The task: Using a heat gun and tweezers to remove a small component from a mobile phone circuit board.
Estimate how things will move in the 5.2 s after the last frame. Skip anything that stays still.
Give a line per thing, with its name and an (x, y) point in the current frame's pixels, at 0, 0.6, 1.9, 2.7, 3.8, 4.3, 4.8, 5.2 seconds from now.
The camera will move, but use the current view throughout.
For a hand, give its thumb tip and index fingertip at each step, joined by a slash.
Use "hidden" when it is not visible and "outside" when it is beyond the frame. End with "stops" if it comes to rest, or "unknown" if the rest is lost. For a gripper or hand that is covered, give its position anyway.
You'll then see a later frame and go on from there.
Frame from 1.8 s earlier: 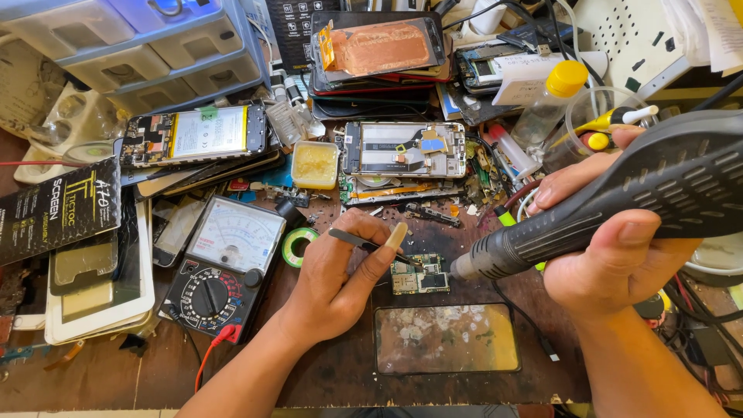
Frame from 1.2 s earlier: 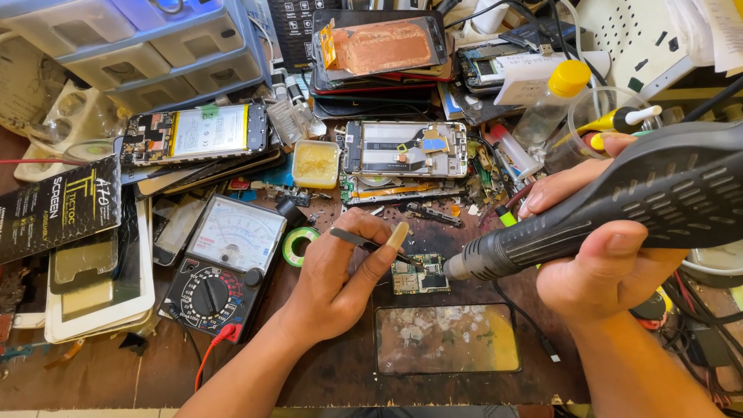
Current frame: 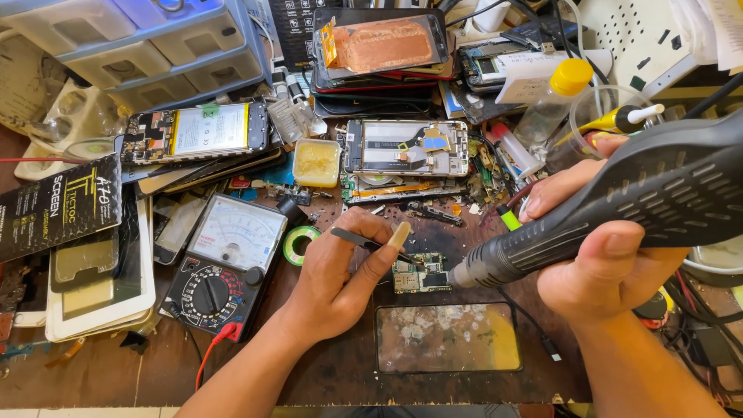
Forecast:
right hand: (623, 225)/(609, 161) (620, 230)/(609, 161) (626, 227)/(627, 157) (627, 228)/(611, 177) (630, 230)/(604, 177) (626, 227)/(618, 169) (625, 233)/(607, 172) (621, 234)/(601, 175)

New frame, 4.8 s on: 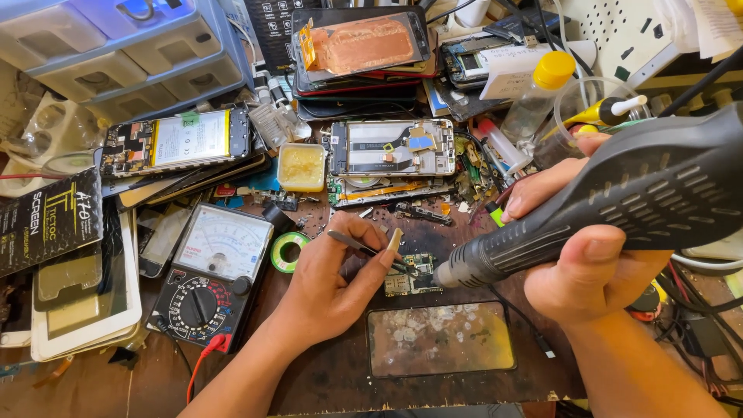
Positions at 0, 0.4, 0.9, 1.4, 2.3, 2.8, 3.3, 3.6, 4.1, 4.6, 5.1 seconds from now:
right hand: (602, 233)/(586, 169) (598, 235)/(580, 172) (605, 225)/(587, 173) (599, 229)/(591, 161) (593, 229)/(577, 163) (592, 227)/(577, 168) (588, 228)/(576, 169) (590, 230)/(574, 169) (590, 227)/(582, 170) (588, 224)/(591, 162) (584, 230)/(560, 182)

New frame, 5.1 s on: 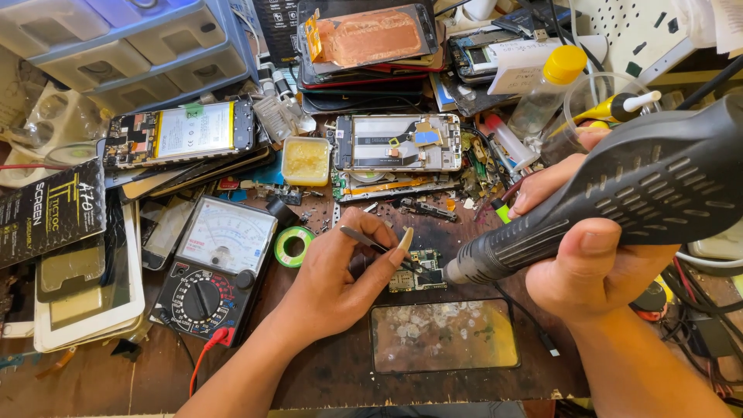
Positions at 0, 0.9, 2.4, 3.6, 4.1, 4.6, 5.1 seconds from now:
right hand: (601, 227)/(573, 178) (596, 234)/(588, 170) (595, 235)/(588, 167) (607, 226)/(615, 154) (608, 228)/(595, 163) (606, 223)/(613, 148) (602, 223)/(596, 155)

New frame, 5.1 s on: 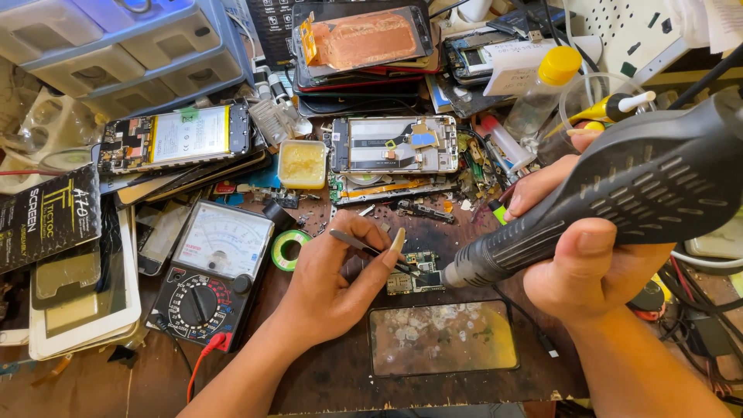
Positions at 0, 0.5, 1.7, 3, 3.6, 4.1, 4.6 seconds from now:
metal tweezers: (373, 251) (373, 259) (358, 281) (367, 291) stops
left hand: (393, 253)/(377, 249) (391, 260)/(378, 252) (373, 284)/(358, 275) (390, 293)/(378, 282) (390, 293)/(378, 284) (389, 291)/(379, 283) (390, 291)/(387, 277)
right hand: (595, 225)/(589, 157) (603, 223)/(614, 145) (615, 221)/(594, 163) (612, 228)/(602, 164) (607, 230)/(592, 170) (607, 233)/(600, 167) (607, 236)/(587, 177)

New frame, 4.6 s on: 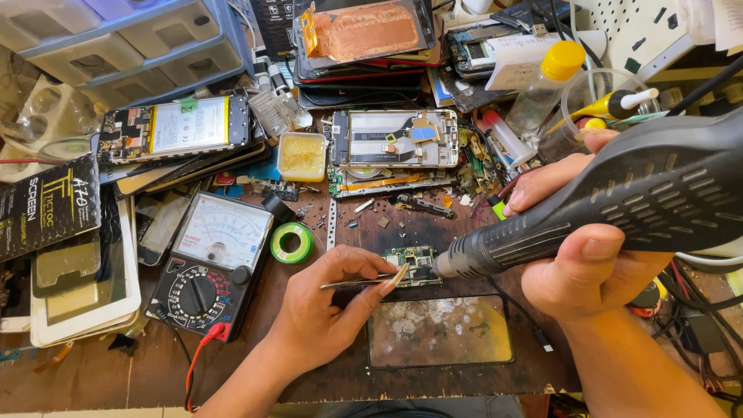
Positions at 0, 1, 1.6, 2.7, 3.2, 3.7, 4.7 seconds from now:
right hand: (603, 234)/(586, 174) (605, 234)/(606, 163) (595, 237)/(571, 184) (607, 226)/(592, 165) (610, 229)/(591, 169) (607, 228)/(598, 164) (608, 231)/(605, 164)

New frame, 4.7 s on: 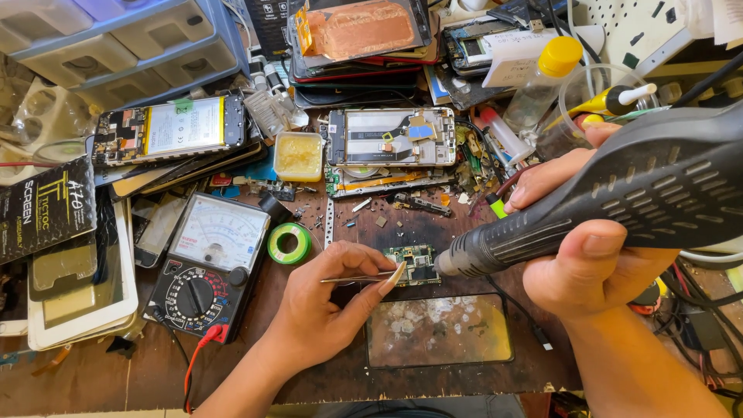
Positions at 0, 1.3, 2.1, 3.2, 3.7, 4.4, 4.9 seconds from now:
metal tweezers: (366, 278) (365, 277) (364, 277) (361, 277) (360, 276) (350, 272) (349, 272)
left hand: (388, 285)/(371, 275) (388, 283)/(371, 274) (387, 282)/(372, 273) (386, 283)/(369, 274) (384, 281)/(367, 274) (374, 274)/(354, 266) (372, 271)/(352, 266)
right hand: (604, 229)/(601, 161) (607, 226)/(599, 153) (606, 225)/(594, 165) (601, 226)/(582, 168) (605, 226)/(594, 166) (599, 221)/(592, 153) (605, 222)/(617, 136)

